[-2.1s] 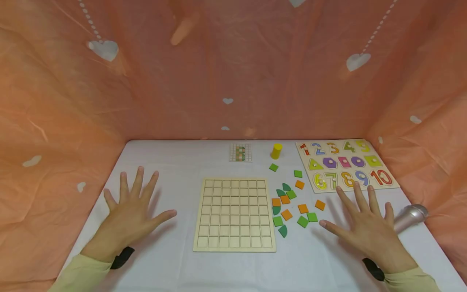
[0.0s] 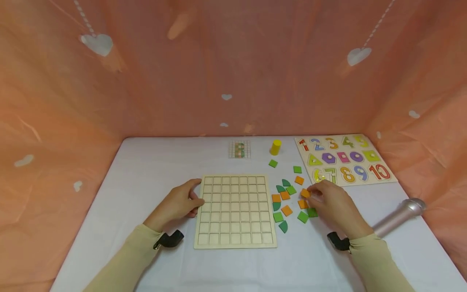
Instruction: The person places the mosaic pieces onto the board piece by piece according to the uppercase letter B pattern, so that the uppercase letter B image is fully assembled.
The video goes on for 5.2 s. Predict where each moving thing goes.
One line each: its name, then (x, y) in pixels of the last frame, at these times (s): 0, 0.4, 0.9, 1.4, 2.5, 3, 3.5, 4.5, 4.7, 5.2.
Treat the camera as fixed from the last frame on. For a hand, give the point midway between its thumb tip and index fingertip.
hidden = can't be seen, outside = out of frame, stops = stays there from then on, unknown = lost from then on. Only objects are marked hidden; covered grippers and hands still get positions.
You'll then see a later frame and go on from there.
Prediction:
orange square tile: (305, 193) (257, 185) (226, 183) (226, 186) stops
right hand: (305, 196) (257, 187) (224, 185) (225, 187) (226, 189) (249, 179) (286, 176) (290, 190) stops

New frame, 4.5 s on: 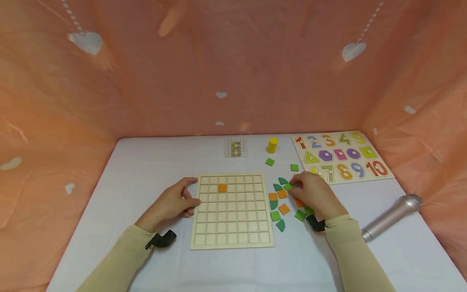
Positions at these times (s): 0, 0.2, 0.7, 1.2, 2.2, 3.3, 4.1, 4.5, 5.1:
light green square tile: (287, 187) (288, 186) (288, 184) (248, 182) (231, 188) stops
teal quarter-circle tile: (282, 181) (282, 181) (282, 181) (282, 181) (282, 181) (282, 181) (280, 181) (280, 180) (252, 180)
right hand: (287, 188) (287, 188) (286, 187) (246, 185) (230, 189) (279, 181) (276, 183) (277, 182) (248, 182)

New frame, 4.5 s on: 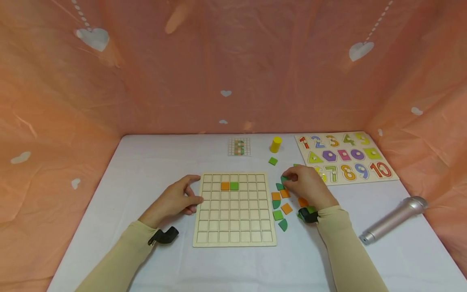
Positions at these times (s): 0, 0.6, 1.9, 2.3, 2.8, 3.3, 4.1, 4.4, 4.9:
teal quarter-circle tile: (283, 179) (255, 179) (242, 186) stops
right hand: (280, 181) (251, 181) (239, 187) (241, 187) (272, 180) (294, 179) (296, 180) (295, 181) (291, 181)

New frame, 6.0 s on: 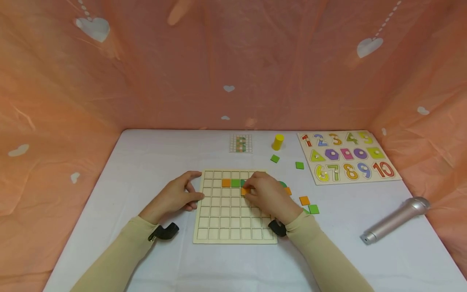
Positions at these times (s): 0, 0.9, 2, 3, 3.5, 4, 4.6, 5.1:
teal quarter-circle tile: (277, 202) (277, 202) (277, 202) (277, 203) (277, 203) (273, 198) (245, 201) (244, 200)
right hand: (241, 192) (241, 193) (279, 199) (274, 204) (273, 204) (269, 201) (242, 203) (240, 203)

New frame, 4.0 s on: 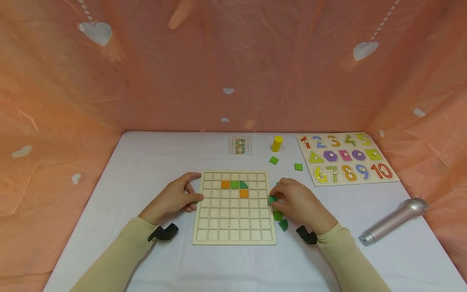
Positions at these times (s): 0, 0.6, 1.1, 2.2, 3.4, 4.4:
teal quarter-circle tile: (272, 200) (245, 202) stops
right hand: (268, 202) (241, 204) (239, 204) (242, 203) (240, 203) (306, 207)

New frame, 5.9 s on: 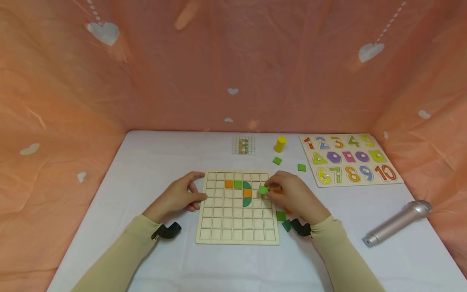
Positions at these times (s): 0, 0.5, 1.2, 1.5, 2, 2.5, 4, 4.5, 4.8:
light green square tile: (263, 190) (239, 199) (238, 202) stops
light green square tile: (301, 167) (301, 167) (301, 167) (301, 167) (301, 167) (301, 167) (259, 178) (228, 191) (227, 192)
right hand: (262, 192) (239, 202) (237, 204) (237, 204) (240, 201) (288, 175) (257, 180) (228, 193) (226, 194)

